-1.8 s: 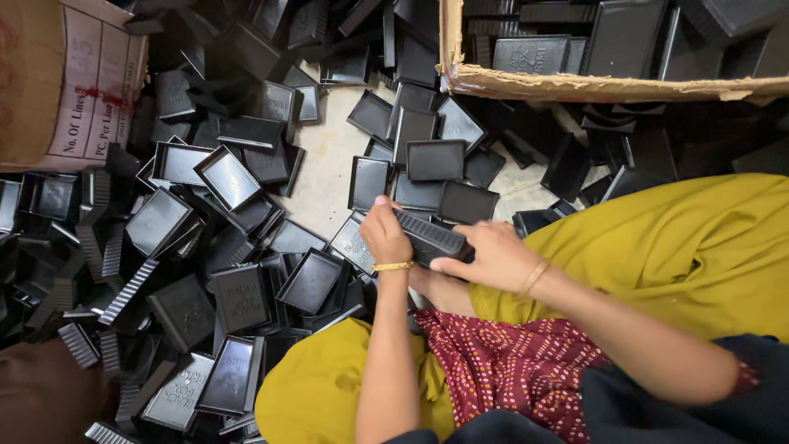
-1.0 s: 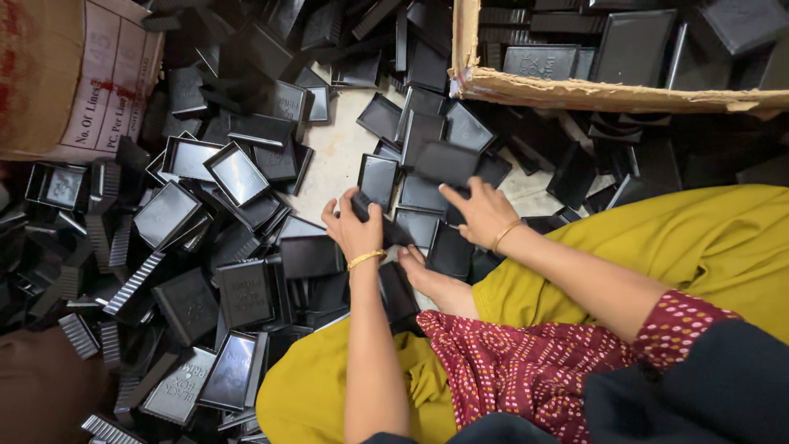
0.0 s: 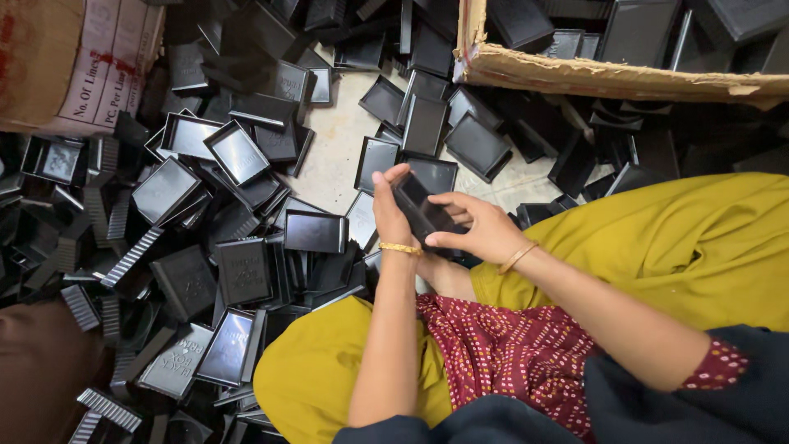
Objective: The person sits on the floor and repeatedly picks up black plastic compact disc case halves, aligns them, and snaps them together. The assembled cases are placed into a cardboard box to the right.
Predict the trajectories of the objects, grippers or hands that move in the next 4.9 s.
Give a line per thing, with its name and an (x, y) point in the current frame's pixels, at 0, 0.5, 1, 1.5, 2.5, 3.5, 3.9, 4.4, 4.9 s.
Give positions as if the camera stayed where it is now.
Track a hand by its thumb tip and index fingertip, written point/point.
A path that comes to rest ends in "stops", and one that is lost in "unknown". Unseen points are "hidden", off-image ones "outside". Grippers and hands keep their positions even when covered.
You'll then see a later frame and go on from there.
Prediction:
black plastic case half: (316, 232) (316, 232) (316, 232) (338, 179) (454, 186) (435, 217) (436, 173) hidden hidden
black plastic case half: hidden hidden hidden (462, 227) (482, 164) (445, 214) (444, 172) hidden hidden
black plastic case half: hidden hidden hidden hidden hidden hidden hidden (411, 177) (426, 194)
black plastic case half: (478, 147) (478, 147) (478, 147) (478, 147) (478, 147) (478, 147) (478, 147) (471, 135) (442, 196)
left hand: (370, 175)/(402, 167) (354, 181)/(381, 193) (167, 240)/(116, 248) (350, 203)/(332, 183) (415, 181)/(430, 158) (396, 173)/(434, 179) (386, 173)/(398, 184) (418, 202)/(401, 158) (409, 178)/(414, 164)
right hand: (439, 240)/(433, 204) (435, 233)/(446, 215) (570, 97)/(548, 86) (464, 205)/(457, 201) (475, 198)/(498, 166) (459, 231)/(445, 203) (462, 188)/(465, 168) (468, 117)/(476, 81) (439, 228)/(442, 193)

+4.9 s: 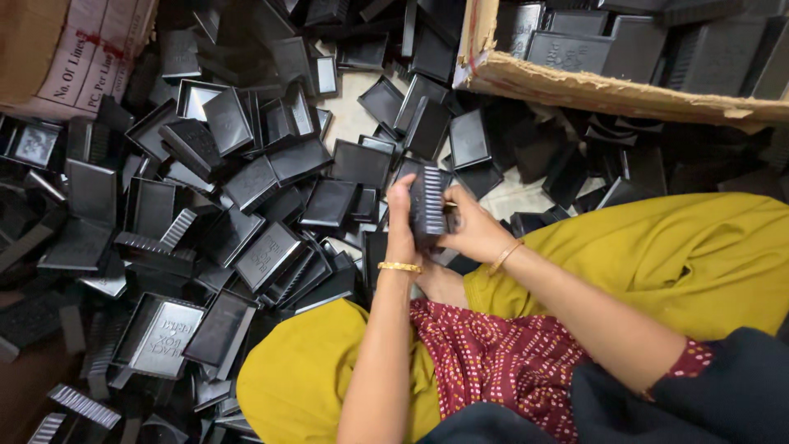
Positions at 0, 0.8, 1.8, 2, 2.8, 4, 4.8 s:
black plastic case half: (424, 207) (418, 217) (425, 208) (499, 103) hidden hidden hidden
black plastic case half: (439, 210) (428, 211) (432, 199) (503, 97) hidden hidden hidden
black plastic case half: hidden hidden hidden hidden (389, 177) (391, 222) (399, 230)
black plastic case half: hidden hidden hidden (419, 216) (441, 210) (401, 216) (406, 226)
left hand: (409, 191)/(413, 177) (395, 188)/(409, 172) (406, 140)/(388, 159) (381, 150)/(354, 138) (390, 193)/(364, 136) (349, 204)/(370, 183) (361, 194)/(392, 188)
right hand: (435, 240)/(439, 207) (428, 233)/(429, 187) (433, 227)/(431, 198) (548, 101)/(553, 111) (455, 192)/(456, 179) (420, 239)/(408, 207) (424, 237)/(412, 218)

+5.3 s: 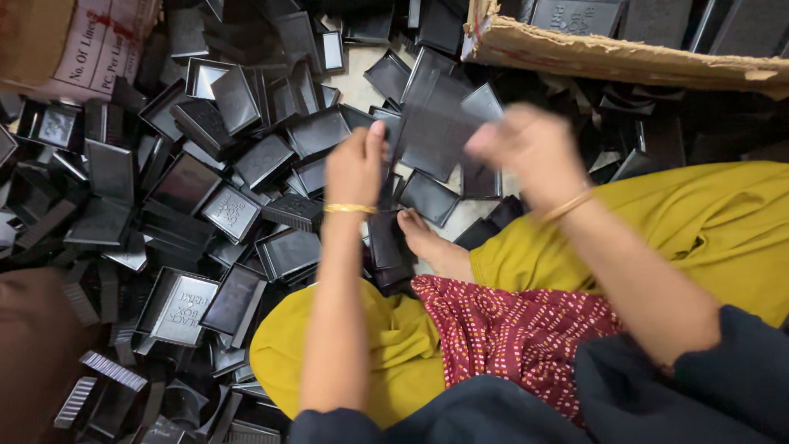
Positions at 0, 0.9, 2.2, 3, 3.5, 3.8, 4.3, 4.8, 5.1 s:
black plastic case half: hidden (403, 191) (406, 207) hidden hidden hidden hidden hidden hidden
black plastic case half: (482, 176) (436, 143) (413, 200) hidden hidden hidden hidden hidden hidden
black plastic case half: hidden hidden hidden (329, 197) (394, 184) (391, 186) (389, 212) hidden hidden
black plastic case half: hidden hidden (474, 173) (475, 179) (431, 138) (405, 176) (391, 200) hidden hidden
left hand: (378, 124)/(379, 146) (389, 178)/(371, 156) (365, 158)/(399, 175) (315, 185)/(308, 177) (358, 161)/(367, 144) (351, 163)/(377, 141) (330, 167)/(362, 184) (289, 82)/(259, 70) (314, 122)/(305, 110)
right hand: (475, 143)/(496, 145) (451, 165)/(453, 142) (421, 208)/(409, 206) (459, 182)/(481, 141) (428, 176)/(447, 171) (408, 221)/(420, 175) (413, 234)/(423, 209) (579, 56)/(536, 64) (396, 192)/(408, 144)

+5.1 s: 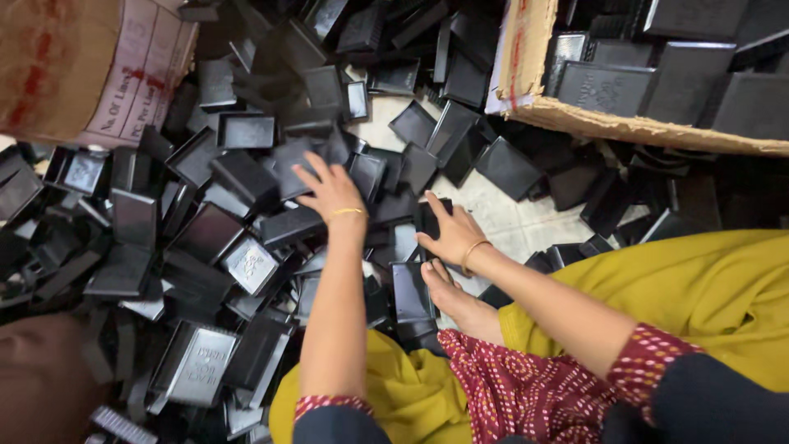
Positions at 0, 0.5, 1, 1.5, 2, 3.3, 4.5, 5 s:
black plastic case half: hidden (422, 211) (424, 240) (435, 272) hidden hidden hidden hidden
black plastic case half: (432, 224) (482, 172) (436, 229) (441, 265) hidden hidden hidden hidden
black plastic case half: hidden (305, 227) (305, 227) (305, 227) (312, 218) (428, 265) hidden hidden
black plastic case half: hidden hidden (526, 226) (526, 226) (526, 226) (440, 257) hidden hidden
black plastic case half: hidden hidden hidden hidden hidden hidden (403, 212) (420, 160)
black plastic case half: hidden hidden hidden hidden hidden hidden (461, 228) (535, 195)
left hand: (341, 173)/(331, 161) (423, 218)/(422, 184) (389, 210)/(413, 188) (396, 214)/(409, 225) (318, 223)/(318, 174) (384, 212)/(420, 217) (383, 222)/(377, 209) (396, 223)/(362, 191)
right hand: (419, 241)/(431, 193) (512, 178)/(511, 173) (446, 259)/(449, 218) (450, 270)/(441, 269) (686, 116)/(644, 120) (442, 274)/(441, 240) (460, 218)/(470, 216) (546, 189)/(526, 183)

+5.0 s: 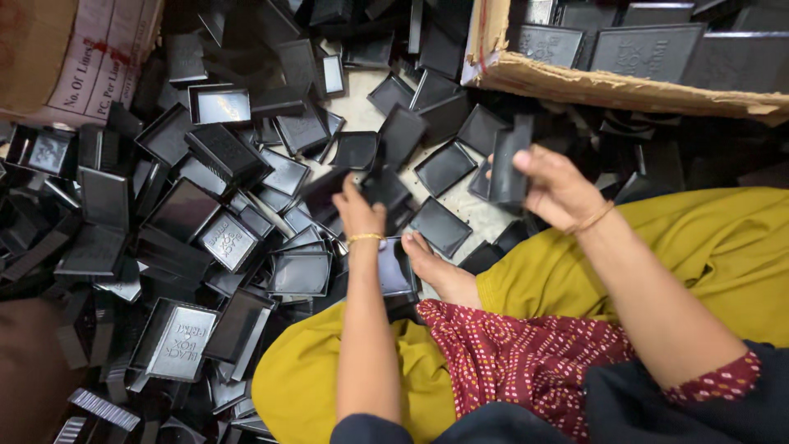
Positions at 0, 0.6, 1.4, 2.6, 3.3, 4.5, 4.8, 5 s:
black plastic case half: (509, 163) (449, 191) (444, 229) hidden hidden hidden hidden hidden
black plastic case half: (327, 197) (419, 203) (435, 237) hidden hidden hidden hidden hidden
black plastic case half: hidden hidden hidden (302, 213) (411, 201) (487, 114) hidden hidden
black plastic case half: hidden hidden (501, 187) (491, 185) (466, 189) (492, 106) hidden hidden
black plastic case half: hidden hidden hidden hidden (330, 185) (330, 185) (359, 174) (386, 181)
left hand: (378, 199)/(343, 167) (394, 183)/(405, 164) (400, 182)/(414, 190) (349, 214)/(334, 200) (423, 208)/(402, 173) (389, 170)/(381, 173) (373, 200)/(367, 192) (373, 180)/(351, 147)
right hand: (519, 155)/(501, 152) (450, 204)/(463, 161) (443, 225)/(429, 222) (499, 213)/(500, 164) (475, 209)/(474, 166) (497, 144)/(504, 158) (474, 167)/(471, 157) (460, 219)/(462, 207)

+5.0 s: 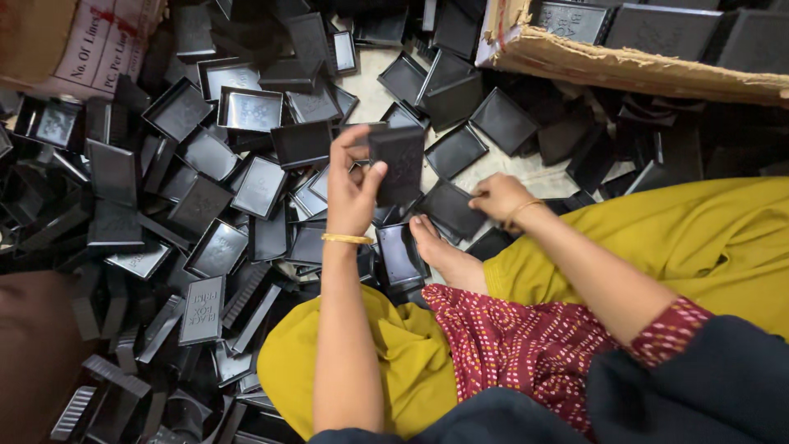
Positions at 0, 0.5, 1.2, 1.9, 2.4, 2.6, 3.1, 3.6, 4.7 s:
black plastic case half: (396, 164) (402, 174) (410, 198) hidden hidden hidden hidden hidden hidden
black plastic case half: (454, 207) (417, 170) (414, 187) hidden hidden hidden hidden hidden hidden
black plastic case half: hidden hidden hidden (368, 154) (406, 185) (400, 186) (413, 190) (414, 189) (418, 211)
black plastic case half: (455, 150) (455, 150) (455, 150) (455, 150) (439, 166) (424, 186) (424, 183) (424, 182) (422, 200)
left hand: (382, 163)/(361, 129) (370, 154)/(395, 136) (349, 148)/(378, 164) (355, 145)/(345, 112) (365, 159)/(395, 139) (362, 158)/(391, 138) (376, 153)/(405, 135) (378, 154)/(406, 136) (368, 159)/(391, 175)
right hand: (468, 206)/(469, 194) (410, 206)/(429, 157) (429, 213)/(441, 196) (454, 181)/(419, 160) (440, 202)/(451, 176) (433, 228)/(442, 185) (433, 225)/(437, 183) (437, 221)/(438, 179) (437, 240)/(448, 217)

